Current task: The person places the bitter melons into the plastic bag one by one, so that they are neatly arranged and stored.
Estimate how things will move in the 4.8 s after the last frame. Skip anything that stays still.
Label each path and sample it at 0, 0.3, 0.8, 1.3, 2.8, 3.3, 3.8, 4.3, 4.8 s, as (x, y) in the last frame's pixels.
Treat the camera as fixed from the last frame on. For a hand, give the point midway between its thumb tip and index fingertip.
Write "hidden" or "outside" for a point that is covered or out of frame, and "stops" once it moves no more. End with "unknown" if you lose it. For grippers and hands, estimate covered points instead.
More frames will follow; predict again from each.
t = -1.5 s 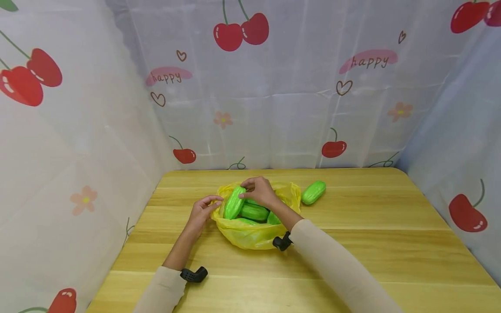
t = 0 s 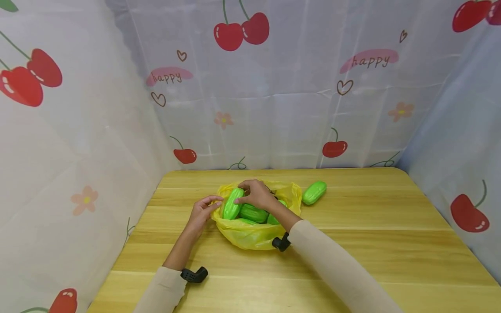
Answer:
right hand: (238, 194) (237, 195) (237, 197) (239, 199) (258, 183) (288, 174) (310, 172) (321, 175) (320, 181)

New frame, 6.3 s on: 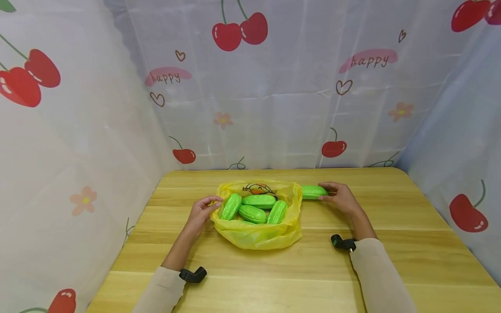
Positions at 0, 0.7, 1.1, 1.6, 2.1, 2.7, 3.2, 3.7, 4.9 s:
green bitter melon: (313, 192) (316, 180) (312, 175) (302, 174) (287, 179) (277, 183) (270, 186) (263, 189) (256, 199)
right hand: (321, 191) (329, 182) (325, 176) (315, 176) (302, 180) (290, 185) (283, 187) (277, 189) (270, 197)

